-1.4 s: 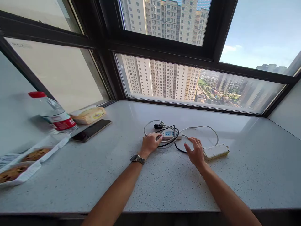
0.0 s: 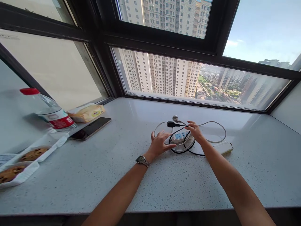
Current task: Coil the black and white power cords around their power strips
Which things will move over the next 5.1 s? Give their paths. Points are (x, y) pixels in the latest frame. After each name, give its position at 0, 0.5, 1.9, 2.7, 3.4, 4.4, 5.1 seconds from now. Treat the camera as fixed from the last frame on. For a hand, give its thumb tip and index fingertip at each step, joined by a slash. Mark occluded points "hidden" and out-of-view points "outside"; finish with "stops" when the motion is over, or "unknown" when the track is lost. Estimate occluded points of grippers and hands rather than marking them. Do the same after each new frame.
cream power strip with black cord: (223, 149) (222, 149) (205, 148) (214, 146) (254, 148) (265, 156) (264, 156)
white power strip with white cord: (180, 136) (181, 137) (193, 138) (195, 134) (235, 135) (244, 138) (243, 138)
left hand: (176, 145)/(173, 134) (177, 143)/(174, 136) (193, 157)/(191, 140) (143, 114)/(136, 126) (118, 118)/(114, 126) (153, 126)/(148, 135) (155, 126)/(150, 135)
right hand: (185, 127)/(184, 129) (195, 130)/(194, 134) (227, 128)/(220, 129) (179, 143)/(182, 127) (219, 133)/(221, 132) (190, 147)/(184, 143) (193, 142)/(199, 130)

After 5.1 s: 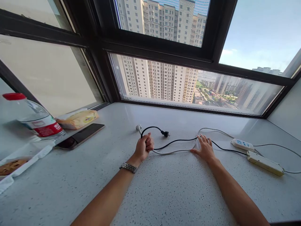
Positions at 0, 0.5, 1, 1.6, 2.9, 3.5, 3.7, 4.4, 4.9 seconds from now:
left hand: (151, 133)/(145, 142) (151, 131)/(146, 143) (138, 127)/(143, 138) (151, 132)/(151, 139) (150, 133)/(157, 133) (154, 133)/(159, 134) (155, 132)/(160, 133) (148, 133)/(151, 135) (158, 140)/(153, 149)
right hand: (191, 149)/(197, 136) (191, 148)/(196, 136) (200, 141)/(201, 141) (207, 135)/(208, 142) (196, 143)/(197, 140) (199, 139)/(197, 141) (197, 144)/(195, 145) (197, 142)/(196, 146) (206, 140)/(206, 133)

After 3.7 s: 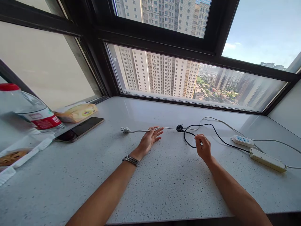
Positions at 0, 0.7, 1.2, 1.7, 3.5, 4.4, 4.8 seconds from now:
left hand: (154, 127)/(160, 128) (148, 128)/(151, 129) (158, 134)/(153, 143) (164, 141)/(160, 151) unknown
right hand: (197, 139)/(194, 139) (197, 137)/(196, 141) (205, 135)/(205, 128) (179, 144)/(184, 140) (190, 137)/(190, 142) (194, 136)/(189, 135) (186, 149)/(176, 138)

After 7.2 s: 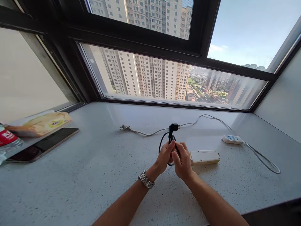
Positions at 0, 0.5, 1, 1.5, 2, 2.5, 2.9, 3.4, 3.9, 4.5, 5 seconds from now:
cream power strip with black cord: (205, 158) (194, 157) (190, 159) (183, 156) (170, 159) (177, 152) (194, 154) (198, 152) (225, 160) (251, 138) (251, 138)
white power strip with white cord: (232, 139) (232, 139) (232, 139) (232, 139) (232, 139) (232, 139) (232, 139) (233, 139) (188, 125) (178, 142) (178, 142)
left hand: (174, 140)/(172, 149) (171, 141)/(164, 150) (162, 138)/(154, 150) (161, 134)/(155, 145) (167, 145)/(163, 148) (154, 135)/(152, 141) (192, 130)/(193, 130) (229, 143)/(229, 138) (185, 129)/(183, 126) (167, 145)/(164, 151) (164, 150)/(160, 156)
right hand: (175, 150)/(171, 145) (157, 173)/(165, 176) (171, 168)/(172, 151) (188, 161)/(184, 152) (179, 165)/(168, 148) (146, 170)/(150, 159) (167, 171)/(168, 164) (168, 177)/(168, 167) (204, 174)/(199, 167) (215, 137)/(218, 145) (168, 130)/(164, 126)

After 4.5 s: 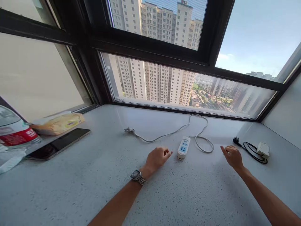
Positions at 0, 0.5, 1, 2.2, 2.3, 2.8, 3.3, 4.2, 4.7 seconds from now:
left hand: (173, 151)/(169, 158) (169, 157)/(164, 163) (138, 137)/(146, 138) (168, 146)/(168, 152) (164, 145)/(168, 151) (127, 132)/(127, 142) (130, 131)/(128, 143) (151, 142)/(147, 153) (166, 152)/(164, 163)
right hand: (222, 147)/(225, 156) (174, 136)/(170, 132) (164, 152)/(162, 152) (186, 137)/(188, 145) (172, 150)/(174, 156) (183, 152)/(184, 154) (203, 141)/(204, 143) (183, 134)/(184, 142) (182, 136)/(180, 143)

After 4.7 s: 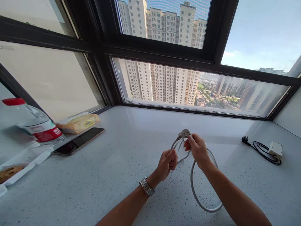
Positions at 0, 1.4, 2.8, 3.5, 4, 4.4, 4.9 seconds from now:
white power strip with white cord: (188, 145) (195, 145) (211, 145) (234, 157) (204, 165) (184, 169) (177, 163)
left hand: (173, 149)/(171, 160) (111, 134)/(110, 141) (130, 131)/(138, 139) (156, 134)/(159, 146) (180, 147)/(175, 157) (160, 137)/(156, 144) (153, 138)/(150, 141)
right hand: (189, 134)/(187, 140) (213, 207)/(217, 207) (195, 157)/(201, 164) (211, 145)/(211, 150) (174, 169)/(175, 156) (164, 189)/(165, 185) (177, 175)/(180, 161)

